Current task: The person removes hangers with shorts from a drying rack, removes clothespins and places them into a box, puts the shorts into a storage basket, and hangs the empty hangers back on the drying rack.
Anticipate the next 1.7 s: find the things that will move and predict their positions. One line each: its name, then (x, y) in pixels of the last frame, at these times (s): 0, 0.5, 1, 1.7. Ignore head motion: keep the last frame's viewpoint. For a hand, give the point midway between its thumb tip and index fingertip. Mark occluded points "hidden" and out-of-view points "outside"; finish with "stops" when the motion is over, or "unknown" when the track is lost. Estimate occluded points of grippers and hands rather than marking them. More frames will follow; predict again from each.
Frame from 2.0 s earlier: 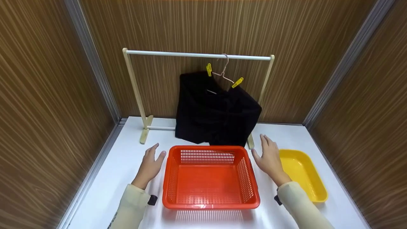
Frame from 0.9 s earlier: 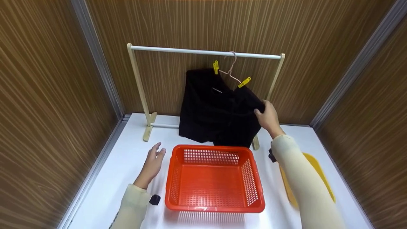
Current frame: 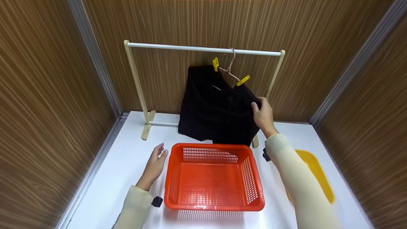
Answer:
left hand: (169, 145) (170, 148) (171, 155) (172, 162)

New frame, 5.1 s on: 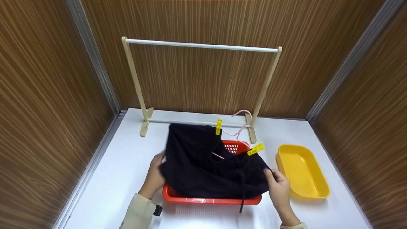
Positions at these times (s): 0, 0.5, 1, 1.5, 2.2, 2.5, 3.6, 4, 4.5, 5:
black shorts: (212, 167) (216, 173) (214, 173) (215, 175) stops
pink wire hanger: (236, 135) (225, 144) (221, 147) (217, 144) stops
yellow clothespin: (256, 149) (244, 150) (241, 151) (236, 146) (233, 148) stops
yellow clothespin: (219, 127) (207, 138) (203, 145) (201, 142) (199, 145) stops
left hand: (173, 156) (173, 152) (176, 152) (181, 158) (181, 160) (181, 160) (180, 160) (180, 161) (182, 159) (188, 161)
right hand: (268, 170) (263, 165) (260, 164) (252, 157) (249, 161) (249, 161) (244, 152) (239, 147) (239, 147) (237, 149)

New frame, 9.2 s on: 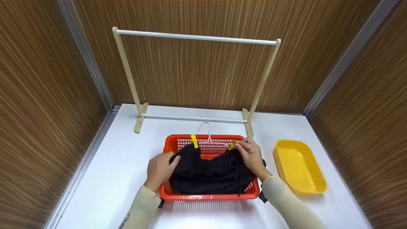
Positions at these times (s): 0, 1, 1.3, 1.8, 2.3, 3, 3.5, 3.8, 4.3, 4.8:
right hand: (238, 143) (231, 146) (230, 147) (234, 150) (231, 150) (233, 150) (239, 149) stops

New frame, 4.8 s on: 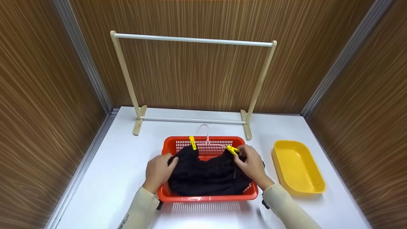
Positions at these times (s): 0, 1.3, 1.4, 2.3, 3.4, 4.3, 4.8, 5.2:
yellow clothespin: (233, 150) (233, 151) (233, 151) (233, 151) (234, 150) (271, 149) (291, 154) (292, 157)
right hand: (239, 151) (240, 152) (241, 152) (240, 152) (241, 152) (277, 149) (295, 156) (298, 158)

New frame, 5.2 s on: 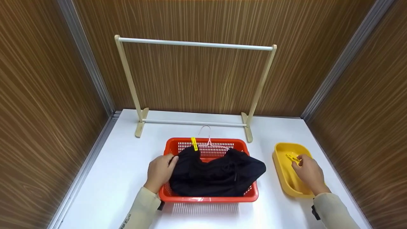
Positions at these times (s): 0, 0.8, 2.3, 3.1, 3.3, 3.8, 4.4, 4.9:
yellow clothespin: (293, 158) (292, 159) (295, 169) stops
right hand: (298, 160) (297, 160) (249, 149) (244, 150) stops

